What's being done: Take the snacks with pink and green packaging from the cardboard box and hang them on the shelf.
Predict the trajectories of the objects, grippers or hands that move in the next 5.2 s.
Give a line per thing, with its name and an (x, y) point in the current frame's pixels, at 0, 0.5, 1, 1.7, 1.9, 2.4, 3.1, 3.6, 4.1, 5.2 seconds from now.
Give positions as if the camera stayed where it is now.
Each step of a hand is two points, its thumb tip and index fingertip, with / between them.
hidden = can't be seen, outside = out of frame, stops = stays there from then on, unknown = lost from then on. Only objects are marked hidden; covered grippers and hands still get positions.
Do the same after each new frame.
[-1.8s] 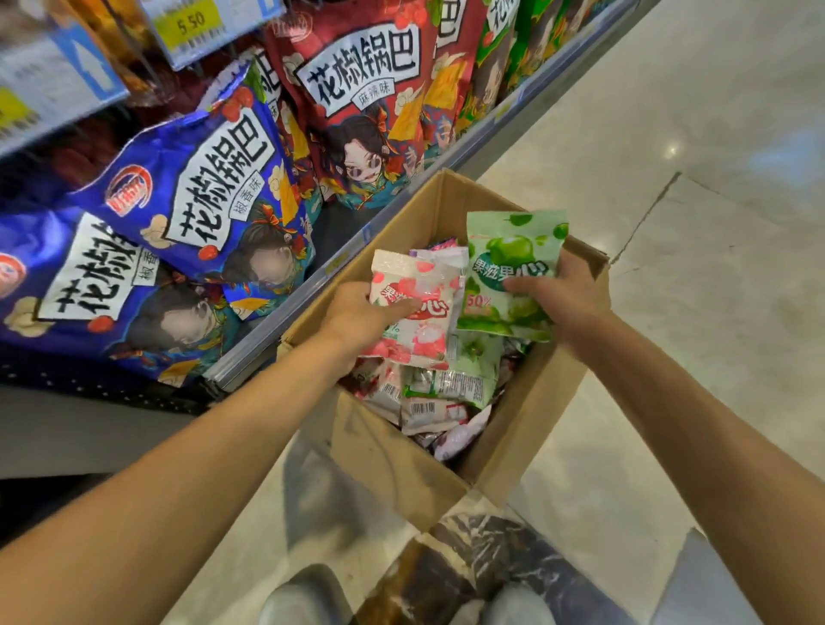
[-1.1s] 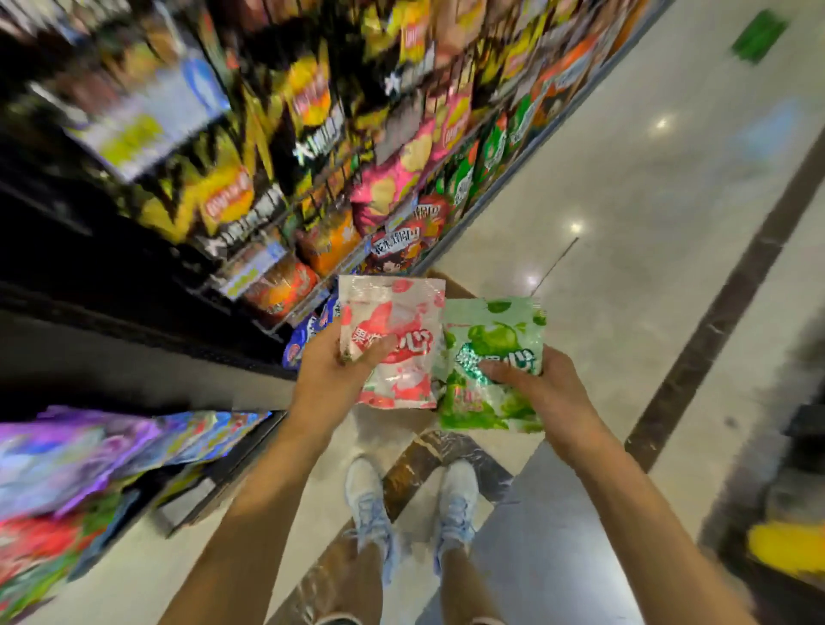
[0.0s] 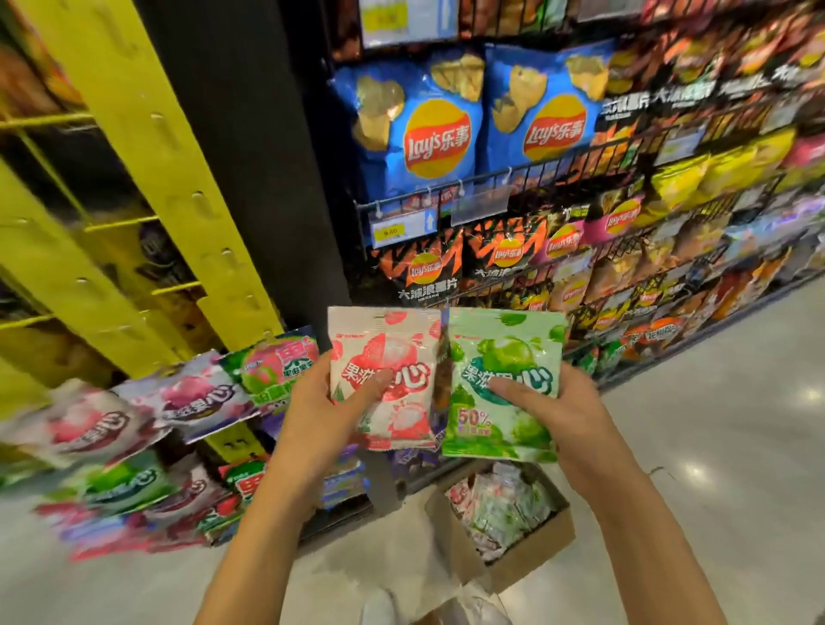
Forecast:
pink lychee candy packet: (384, 376) (94, 428) outside outside outside outside (14, 419) (1, 429) hidden (24, 426)
green apple candy packet: (504, 383) (280, 395) (44, 480) (127, 437) (135, 429) (132, 426) (131, 432) (51, 438) outside outside
left hand: (390, 373)/(383, 354) (73, 433)/(71, 402) outside outside outside outside (16, 426)/outside (36, 440)/outside outside unknown
right hand: (491, 383)/(496, 364) (254, 408)/(260, 370) outside/(34, 448) (92, 448)/(113, 410) (96, 442)/(123, 403) (88, 442)/(126, 400) (97, 448)/(115, 414) (32, 445)/(47, 383) outside outside

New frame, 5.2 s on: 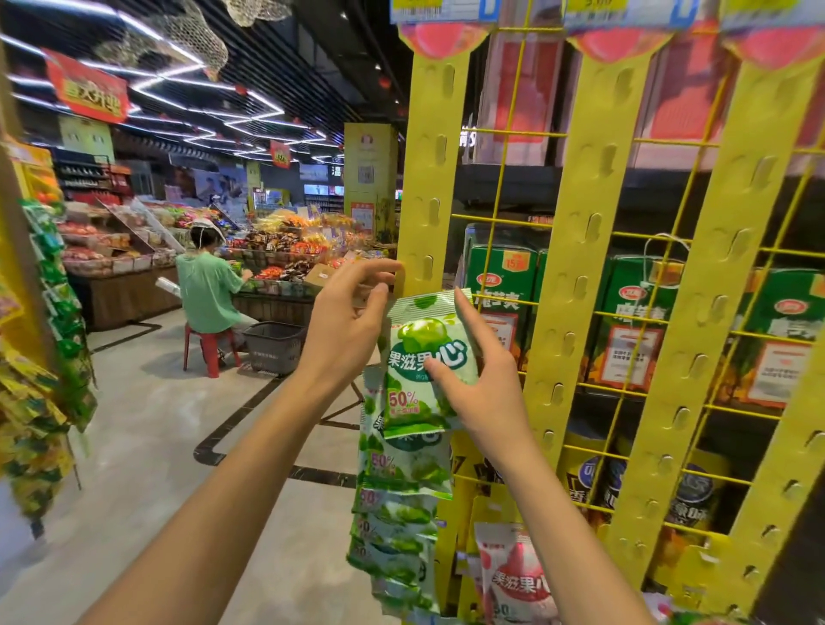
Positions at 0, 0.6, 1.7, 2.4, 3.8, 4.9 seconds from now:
green apple candy packet: (425, 365) (418, 374) (445, 385) (445, 385) hidden hidden
left hand: (382, 280)/(401, 263) (387, 283)/(403, 267) (463, 386)/(470, 340) outside outside outside
right hand: (425, 359)/(454, 285) (415, 376)/(451, 306) (481, 420)/(497, 353) outside outside outside

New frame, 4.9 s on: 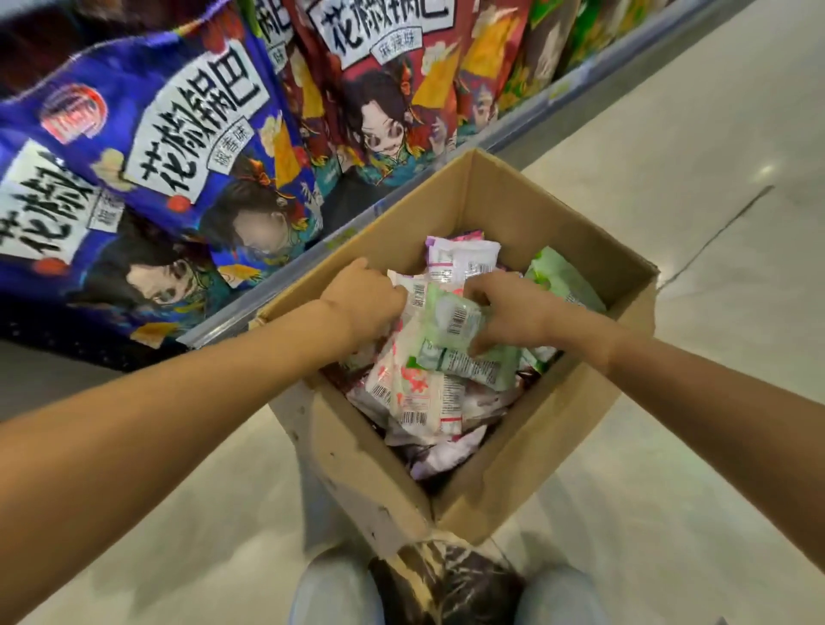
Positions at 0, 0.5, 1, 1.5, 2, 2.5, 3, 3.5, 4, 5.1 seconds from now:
pink lychee candy packet: (405, 309) (402, 303) (414, 316) (442, 300) (445, 298) (431, 280) (357, 102) hidden hidden hidden
green apple candy packet: (464, 338) (496, 318) (509, 306) (539, 287) (531, 295) (522, 282) (653, 130) hidden hidden hidden
left hand: (388, 311)/(389, 297) (429, 280)/(436, 261) (420, 310)/(429, 270) (431, 287)/(432, 272) (440, 301)/(435, 283) (441, 294)/(434, 280) (365, 112)/(356, 114) unknown
right hand: (466, 356)/(474, 319) (518, 296)/(492, 281) (546, 267)/(517, 290) (543, 288)/(546, 239) (510, 313)/(525, 271) (507, 298)/(508, 273) (629, 157)/(602, 135) unknown

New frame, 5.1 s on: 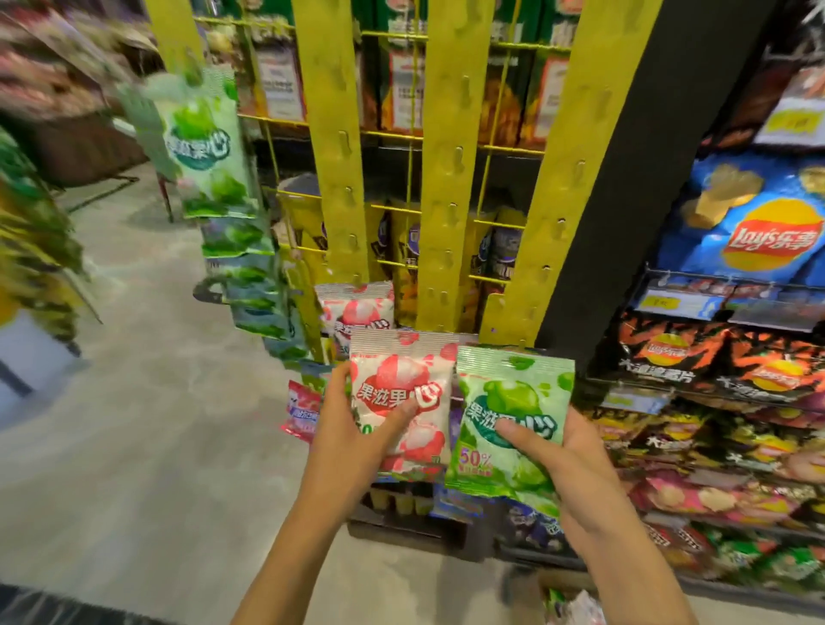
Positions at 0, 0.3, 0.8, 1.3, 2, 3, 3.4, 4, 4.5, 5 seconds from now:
pink lychee candy packet: (401, 401) (341, 367) (339, 308) (335, 273) (342, 281) (346, 283) (346, 270) (351, 285) (333, 288) (339, 295)
green apple candy packet: (511, 427) (444, 398) (429, 326) (412, 299) (401, 317) (397, 316) (396, 312) (398, 320) (381, 322) (369, 328)
left hand: (416, 402)/(373, 355) (344, 366)/(310, 326) (346, 312)/(295, 249) (339, 274)/(311, 223) (348, 280)/(327, 233) (351, 283)/(335, 236) (352, 272)/(341, 222) (355, 286)/(346, 242) (342, 292)/(324, 246) (339, 314)/(324, 259)
right hand: (498, 428)/(503, 394) (432, 398)/(440, 365) (418, 329)/(431, 306) (405, 305)/(420, 283) (394, 325)/(412, 307) (393, 324)/(409, 306) (382, 309)/(412, 305) (393, 326)/(409, 308) (377, 328)/(394, 309) (367, 335)/(386, 313)

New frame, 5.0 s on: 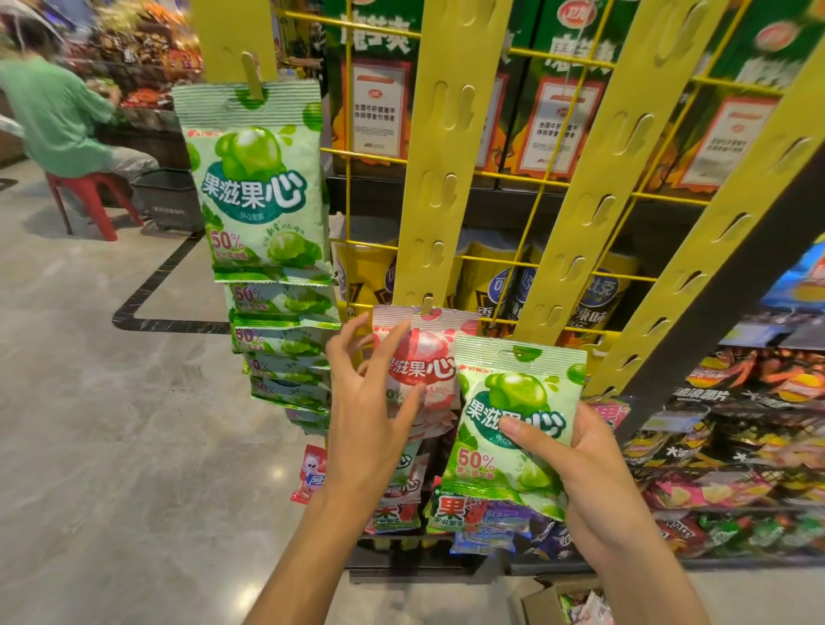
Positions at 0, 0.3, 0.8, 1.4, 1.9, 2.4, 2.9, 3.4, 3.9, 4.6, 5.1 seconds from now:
green apple candy packet: (514, 423) (521, 408) (448, 325) (246, 59) outside (217, 48) (221, 74) (206, 73) (177, 59) hidden hidden
left hand: (420, 386)/(404, 322) (418, 382)/(406, 320) (285, 174)/(267, 83) outside outside outside outside outside (427, 121)/(448, 16) outside outside
right hand: (504, 428)/(506, 391) (506, 417)/(508, 375) (431, 338)/(440, 286) (245, 74)/(268, 15) (207, 16)/outside (214, 50)/(259, 0) (215, 91)/(298, 47) (211, 94)/outside (442, 153)/(508, 7) outside outside

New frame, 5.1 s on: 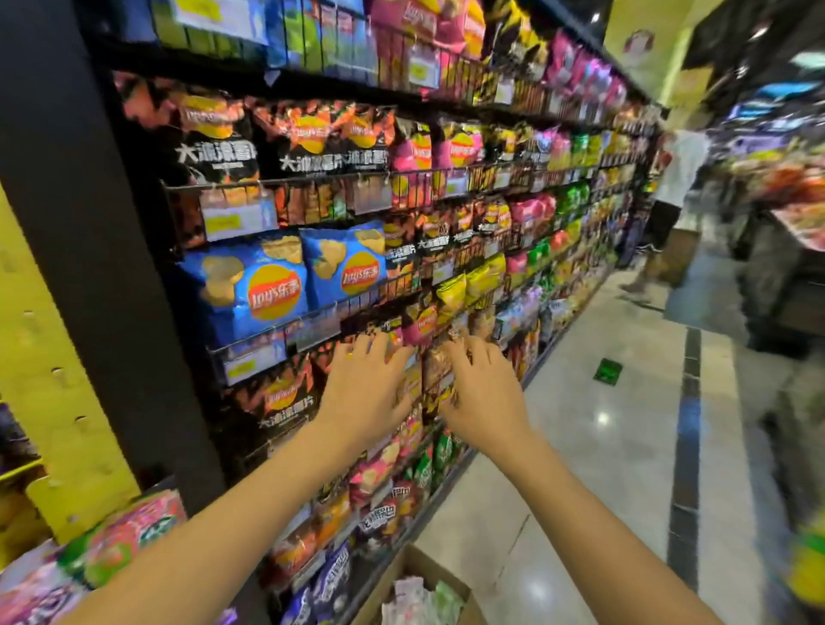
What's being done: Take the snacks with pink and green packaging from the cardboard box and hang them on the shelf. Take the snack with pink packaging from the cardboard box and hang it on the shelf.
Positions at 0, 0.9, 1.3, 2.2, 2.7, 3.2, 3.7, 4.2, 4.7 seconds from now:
pink lychee candy packet: hidden hidden hidden (389, 596) (396, 622) outside outside (390, 618) (373, 555)
pink lychee candy packet: hidden hidden hidden (421, 586) (423, 605) (421, 611) (427, 606) (437, 588) (440, 561)
left hand: (412, 391)/(407, 348) (407, 584)/(402, 559) outside/(400, 623) (387, 604)/(386, 593) outside/(390, 604) outside/(384, 610) outside/(384, 624) (386, 603)/(389, 604) (374, 549)/(370, 539)
right hand: (441, 399)/(447, 343) (448, 588)/(445, 556) outside/(422, 604) (413, 597)/(424, 575) (430, 599)/(424, 597) (423, 616)/(433, 598) (432, 608)/(430, 600) (434, 588)/(434, 582) (436, 558)/(439, 548)

